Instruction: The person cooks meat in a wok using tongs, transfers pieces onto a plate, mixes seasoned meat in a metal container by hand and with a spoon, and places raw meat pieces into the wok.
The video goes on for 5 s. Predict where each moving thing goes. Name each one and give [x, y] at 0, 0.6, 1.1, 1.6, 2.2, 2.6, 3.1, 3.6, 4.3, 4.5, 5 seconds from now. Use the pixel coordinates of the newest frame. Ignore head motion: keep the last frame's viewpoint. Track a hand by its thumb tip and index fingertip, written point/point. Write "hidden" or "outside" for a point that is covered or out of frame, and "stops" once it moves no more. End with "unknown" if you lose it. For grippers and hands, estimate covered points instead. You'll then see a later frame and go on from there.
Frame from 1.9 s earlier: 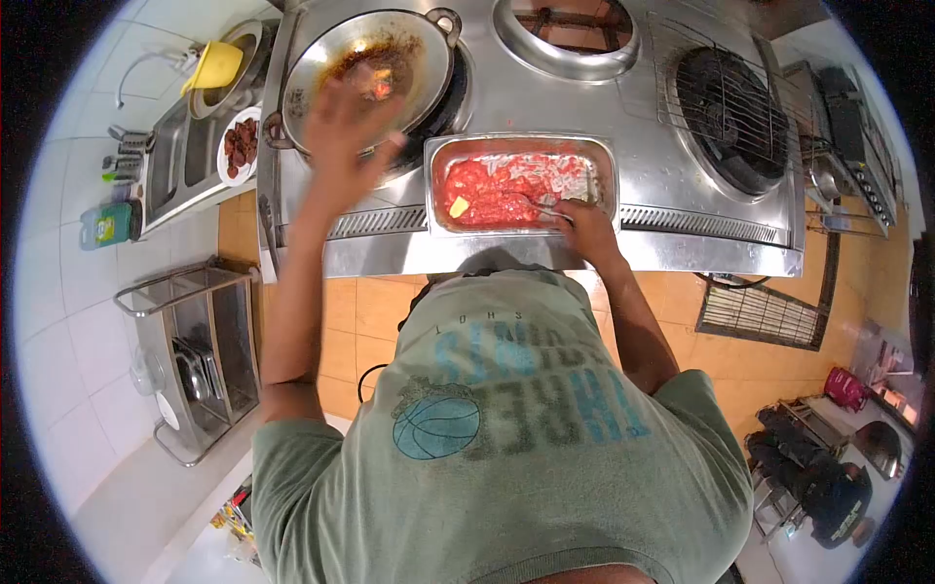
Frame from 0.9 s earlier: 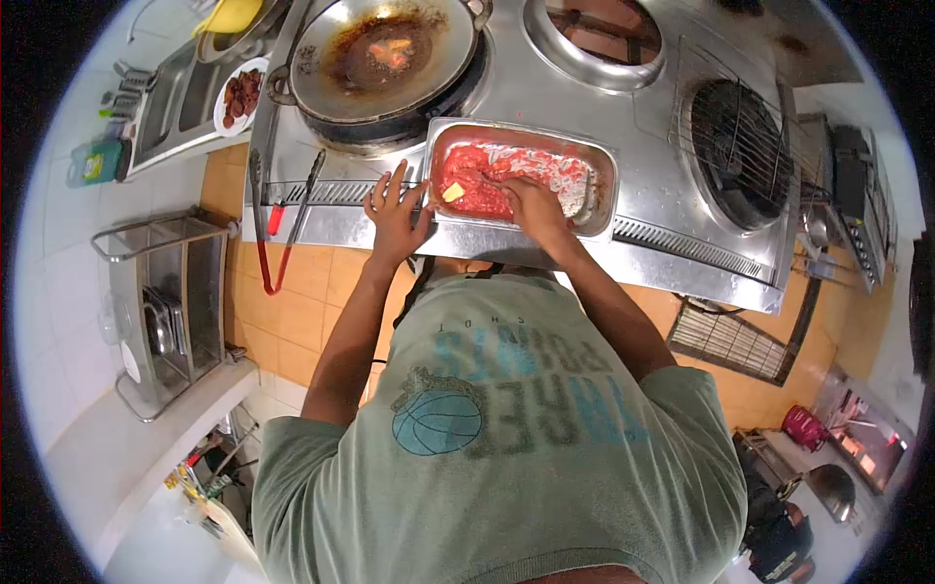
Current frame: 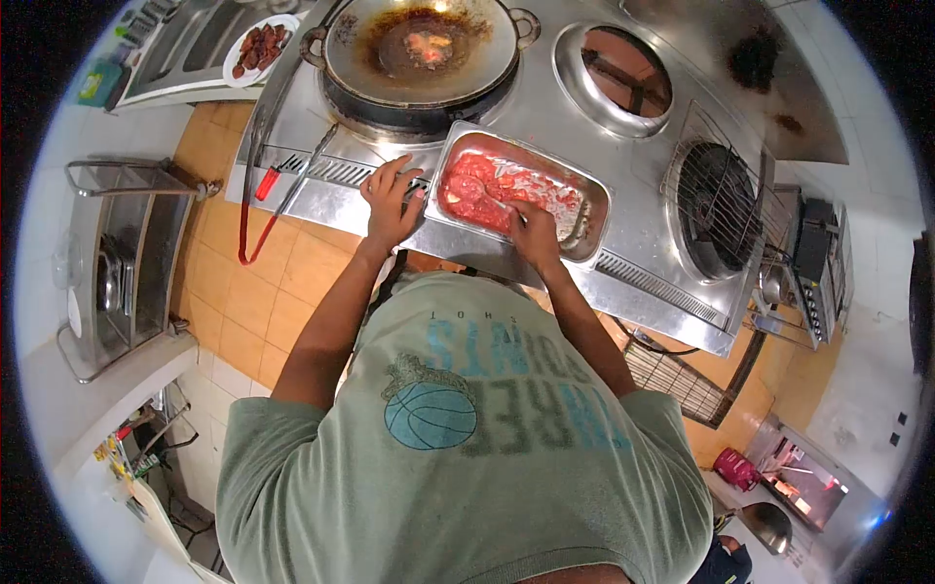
metal spoon: [497, 201] [503, 196] [497, 195] [497, 189] [510, 188] [517, 200] [507, 193] [523, 197] [497, 203] [505, 196] [497, 204]
right hand: [508, 212]/[505, 205] [515, 209]/[514, 199] [511, 208]/[509, 203] [516, 204]/[512, 194] [529, 200]/[522, 189] [531, 208]/[530, 202] [535, 207]/[520, 197] [547, 211]/[531, 201] [511, 202]/[511, 204] [520, 198]/[524, 203] [516, 204]/[520, 208]

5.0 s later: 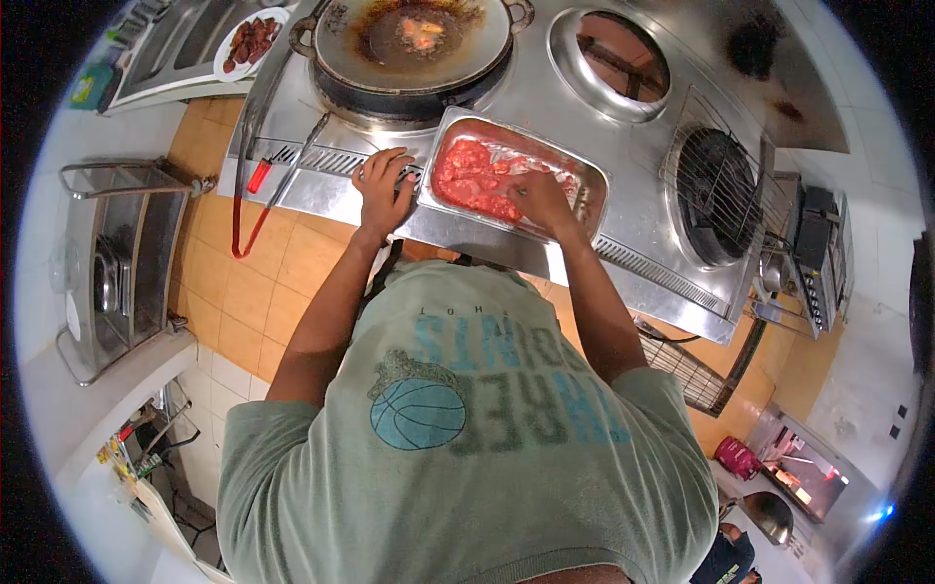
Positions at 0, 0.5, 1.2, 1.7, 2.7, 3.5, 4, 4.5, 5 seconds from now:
metal spoon: [492, 190] [507, 198] [485, 178] [508, 185] [505, 174] [504, 193] [503, 190] [502, 186] [498, 200]
right hand: [511, 190]/[516, 194] [523, 199]/[527, 203] [501, 183]/[504, 184] [525, 190]/[529, 188] [523, 189]/[519, 179] [521, 215]/[519, 204] [524, 205]/[517, 193] [525, 206]/[520, 196] [511, 206]/[513, 202]

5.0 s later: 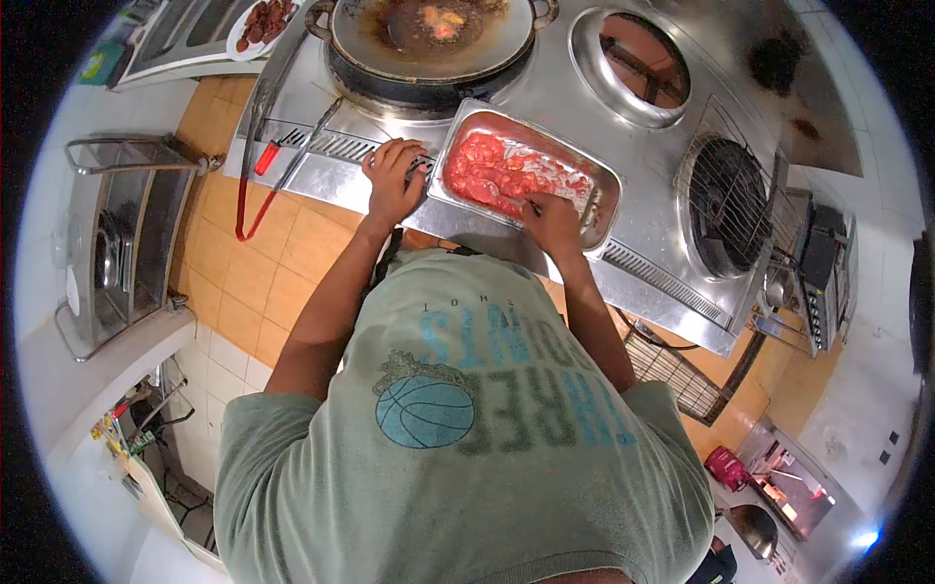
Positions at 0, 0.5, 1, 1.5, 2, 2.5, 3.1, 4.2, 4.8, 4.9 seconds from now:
metal spoon: [510, 197] [512, 198] [505, 182] [524, 182] [504, 179] [528, 188] [512, 191] [531, 196] [515, 183] [511, 183]
right hand: [523, 204]/[525, 200] [528, 201]/[529, 201] [522, 186]/[528, 191] [536, 177]/[541, 185] [519, 182]/[526, 184] [532, 191]/[534, 183] [521, 197]/[521, 190] [546, 206]/[551, 204] [528, 202]/[528, 195] [525, 200]/[527, 197]

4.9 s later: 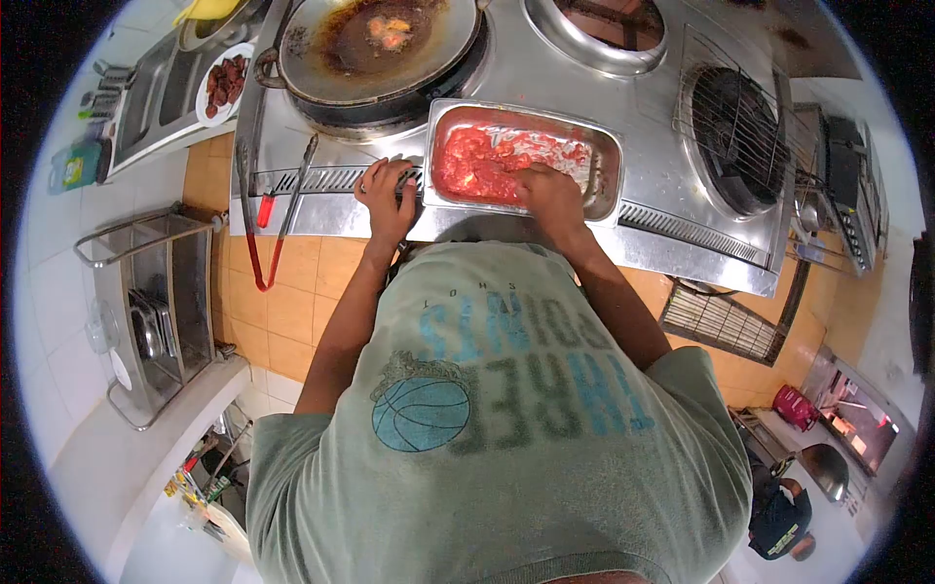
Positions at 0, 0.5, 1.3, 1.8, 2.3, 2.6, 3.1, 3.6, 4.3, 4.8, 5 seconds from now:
left hand: [412, 181]/[411, 166] [413, 180]/[409, 165] [412, 181]/[411, 167] [413, 181]/[411, 165] [410, 180]/[410, 166] [411, 181]/[409, 167] [411, 181]/[410, 166] [413, 183]/[411, 166] [449, 196]/[459, 178] [435, 190]/[452, 181] [447, 185]/[452, 174]
right hand: [519, 186]/[521, 182] [523, 189]/[520, 179] [527, 174]/[536, 177] [515, 181]/[523, 182] [500, 182]/[502, 175] [528, 175]/[534, 170] [507, 188]/[502, 178] [500, 186]/[510, 185] stops

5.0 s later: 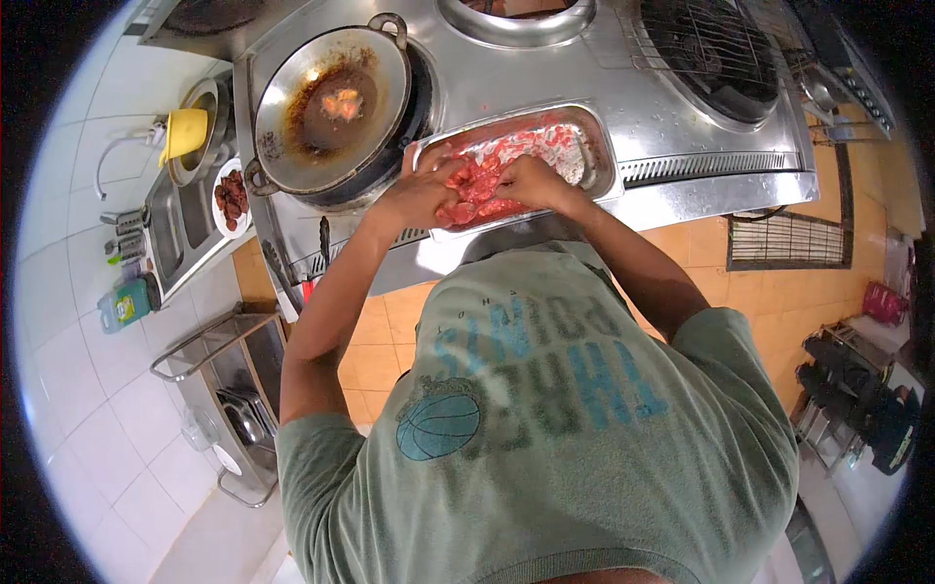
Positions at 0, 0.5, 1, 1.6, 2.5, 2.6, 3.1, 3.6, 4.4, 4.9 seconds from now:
metal spoon: [488, 188] [486, 197] [502, 190] [493, 191] [491, 155] [479, 149] [468, 154] [459, 154] [453, 154] [448, 154]
small yellow food piece: [446, 216] [443, 207] [440, 197] [446, 198] [423, 175] [430, 172] [427, 161] [417, 157] stops
left hand: [446, 220]/[446, 209] [451, 213]/[436, 201] [442, 210]/[433, 198] [449, 210]/[443, 198] [406, 182]/[418, 174] [414, 177]/[424, 172] [416, 167]/[426, 159] [407, 163]/[422, 151] stops
right hand: [494, 194]/[505, 190] [499, 202]/[499, 197] [513, 193]/[510, 188] [511, 192]/[504, 185] [520, 168]/[513, 154] [513, 166]/[506, 151] [518, 177]/[490, 161] [513, 186]/[482, 163] [512, 183]/[479, 168] [508, 181]/[472, 165]

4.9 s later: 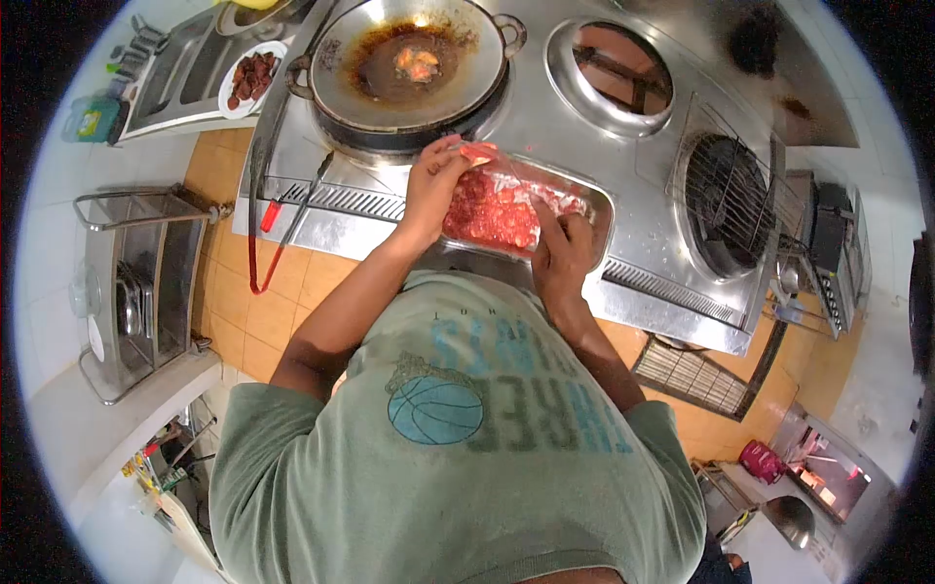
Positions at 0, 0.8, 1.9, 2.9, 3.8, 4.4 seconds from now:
metal spoon: [516, 177] [536, 175] [529, 190] [571, 210] [581, 194] [593, 187]
small yellow food piece: [476, 155] [471, 152] [474, 157] [460, 174] [386, 95] [416, 82]
left hand: [465, 157]/[478, 154] [463, 156]/[476, 155] [452, 141]/[479, 136] [455, 177]/[459, 183] [366, 106]/[369, 98] [381, 83]/[391, 70]
right hand: [545, 228]/[533, 199] [561, 205]/[553, 181] [561, 209]/[550, 196] [613, 221]/[602, 212] [612, 207]/[602, 199] [618, 200]/[611, 193]

